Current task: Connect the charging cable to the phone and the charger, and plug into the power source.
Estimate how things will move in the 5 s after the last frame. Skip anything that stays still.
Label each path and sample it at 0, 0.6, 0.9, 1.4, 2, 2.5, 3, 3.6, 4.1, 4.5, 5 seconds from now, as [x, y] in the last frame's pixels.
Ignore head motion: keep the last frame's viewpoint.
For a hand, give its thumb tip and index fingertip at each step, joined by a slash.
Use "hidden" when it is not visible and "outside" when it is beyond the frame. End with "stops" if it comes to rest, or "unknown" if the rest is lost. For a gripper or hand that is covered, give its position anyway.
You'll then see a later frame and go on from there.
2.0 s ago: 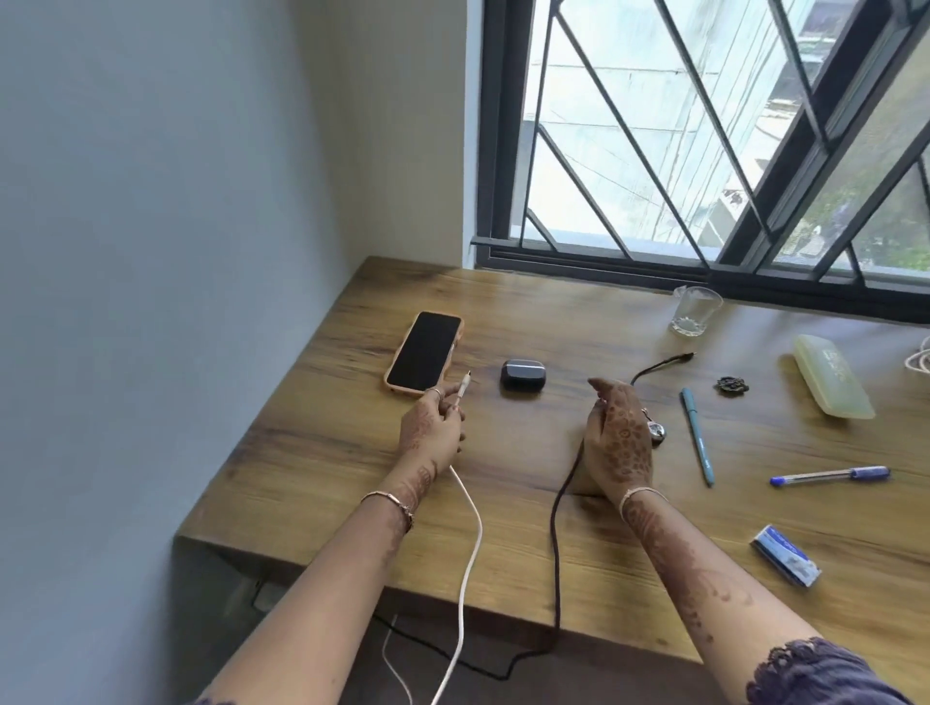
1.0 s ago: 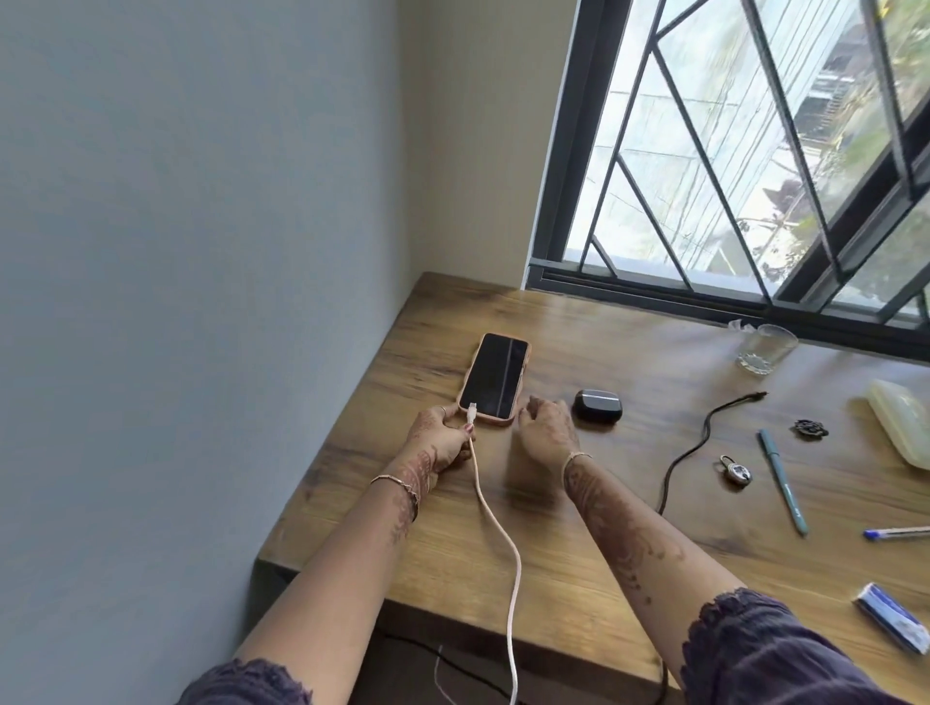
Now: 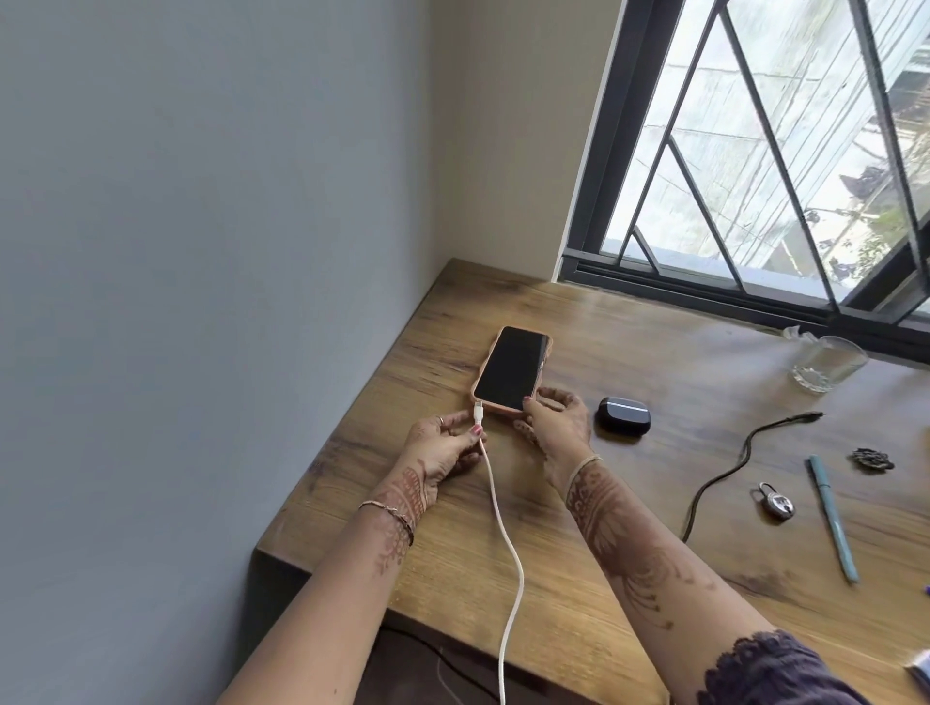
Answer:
white charging cable: [520, 567] [525, 573] [525, 573] [518, 571] [524, 572] [520, 569] [520, 566] [529, 576] [528, 578] [524, 613] [524, 613]
left hand: [482, 431]/[482, 415] [500, 429]/[502, 423] [499, 431]/[499, 425] [496, 428]/[496, 423] [495, 426]/[497, 425] [498, 421]/[496, 423] [503, 417]/[486, 418] [515, 430]/[504, 427] [509, 431]/[500, 431] [513, 421]/[506, 414] [665, 454]/[658, 448]
right hand: [522, 400]/[536, 392] [524, 399]/[538, 381] [525, 399]/[538, 381] [523, 401]/[537, 382] [522, 401]/[536, 383] [522, 402]/[535, 385] [524, 401]/[537, 383] [535, 412]/[528, 405] [538, 418]/[527, 411] [561, 423]/[550, 411] [701, 459]/[690, 445]

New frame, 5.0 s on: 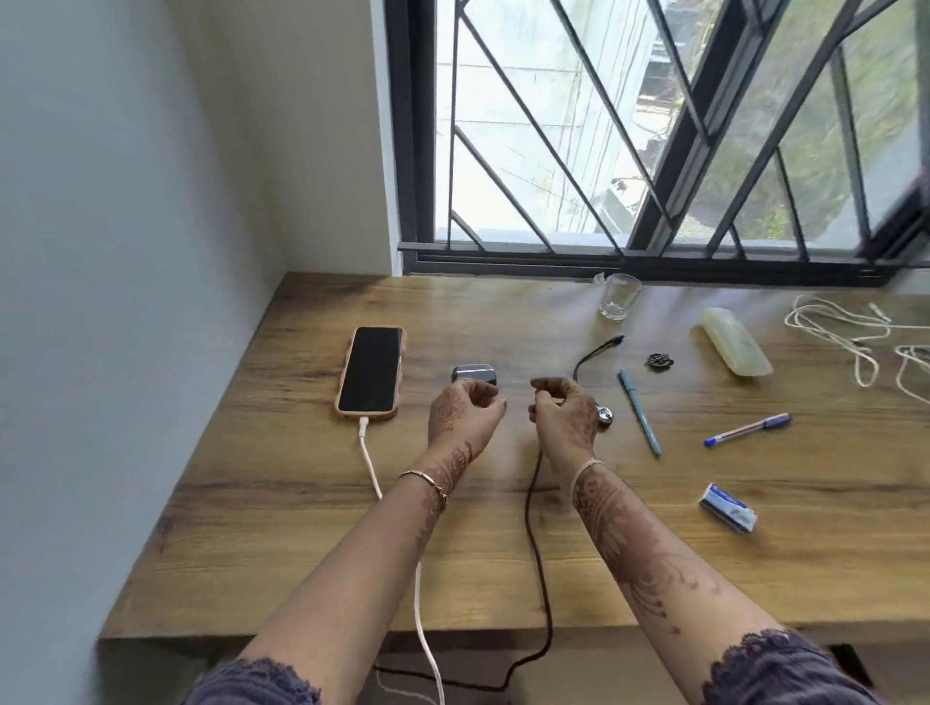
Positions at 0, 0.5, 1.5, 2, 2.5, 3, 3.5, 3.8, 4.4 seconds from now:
black charging cable: [529, 523] [519, 513] [465, 531] [448, 533] [468, 535] [477, 539] [475, 539] [461, 545] [454, 539]
left hand: [506, 400]/[501, 397] [565, 410]/[553, 400] [475, 434]/[467, 436] [458, 381]/[459, 388] [470, 392]/[468, 402] [476, 403]/[451, 392] [477, 405]/[450, 378] [469, 402]/[467, 405] [470, 397]/[471, 403]
right hand: [536, 395]/[524, 386] [596, 400]/[584, 393] [541, 360]/[530, 363] [481, 380]/[470, 390] [458, 425]/[454, 436] [491, 375]/[496, 356] [472, 365]/[475, 367] stops

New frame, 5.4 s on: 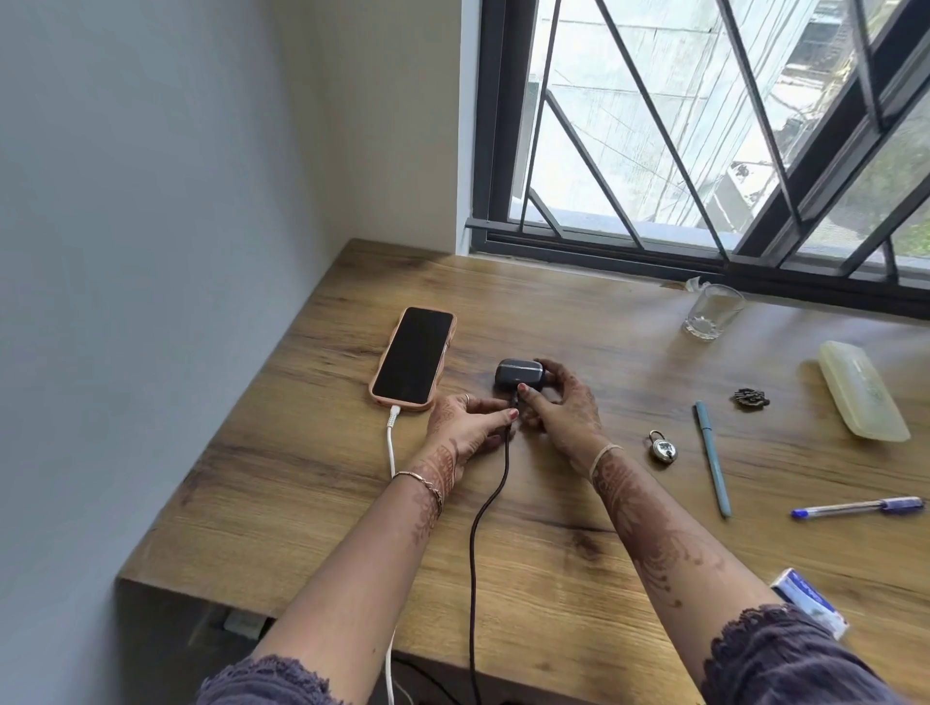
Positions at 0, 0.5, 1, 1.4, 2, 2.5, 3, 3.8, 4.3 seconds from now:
black charging cable: [472, 552] [479, 555] [488, 532] stops
left hand: [519, 414]/[512, 410] [515, 418]/[503, 414] [489, 423]/[488, 425] [435, 474]/[442, 468] [216, 702]/[231, 677] [213, 703]/[230, 677] [225, 689]/[237, 641] [216, 700]/[229, 660] outside/[186, 696]
right hand: [519, 392]/[531, 364] [514, 389]/[537, 358] [527, 393]/[550, 371] [529, 449]/[528, 437] outside [238, 666]/[267, 628] [234, 633]/[264, 598] [245, 626]/[256, 619] outside/[246, 665]

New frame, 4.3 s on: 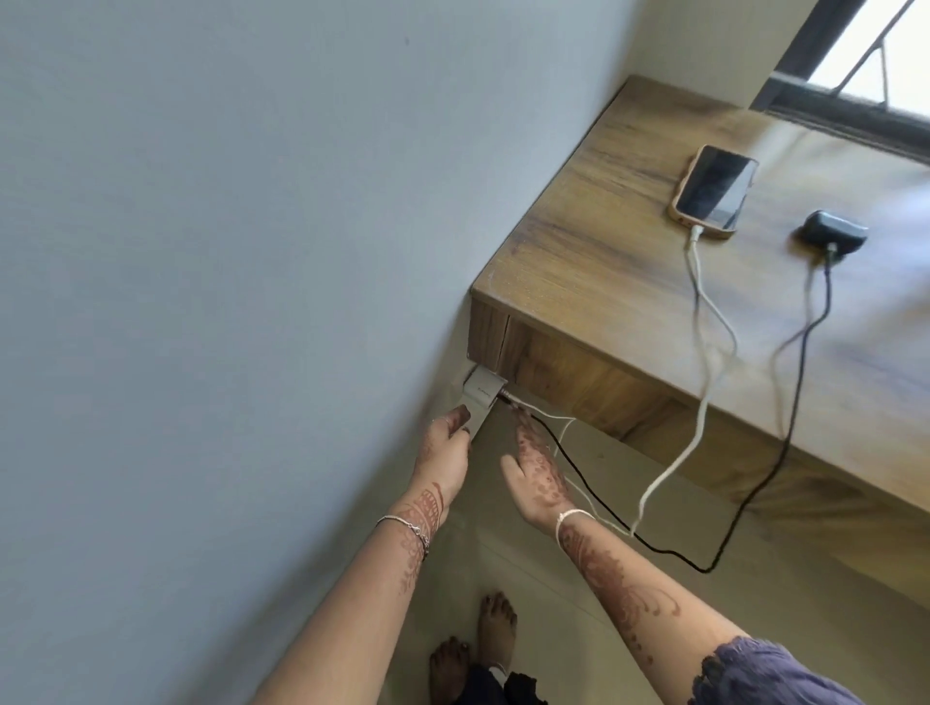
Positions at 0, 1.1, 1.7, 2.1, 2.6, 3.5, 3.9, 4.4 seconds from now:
left hand: [463, 437]/[469, 408] [691, 240]/[699, 217] [690, 200]/[681, 192] [685, 189]/[711, 172] [680, 193]/[681, 184] [682, 200]/[686, 177] [690, 194]/[701, 166] [687, 194]/[693, 170]
right hand: [504, 452]/[515, 403] [774, 272]/[792, 214] [753, 228]/[775, 195] [747, 208]/[768, 184] [759, 210]/[773, 201] [744, 208]/[761, 197] [747, 203]/[751, 195] [751, 204]/[751, 196]

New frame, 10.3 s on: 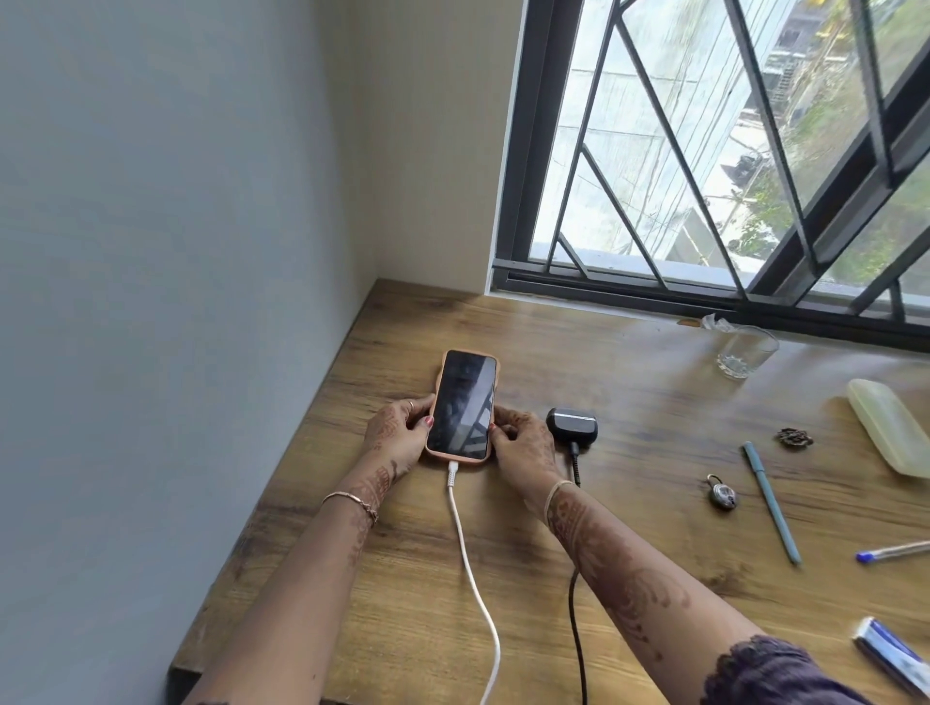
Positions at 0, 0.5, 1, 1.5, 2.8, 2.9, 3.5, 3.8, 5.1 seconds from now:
left hand: [430, 415]/[433, 393] [429, 417]/[433, 397] [428, 417]/[432, 396] [446, 405]/[446, 372] [557, 434]/[549, 402] stops
right hand: [488, 425]/[481, 409] [490, 427]/[484, 415] [500, 427]/[487, 414] [520, 419]/[512, 396] [600, 435]/[598, 412] stops

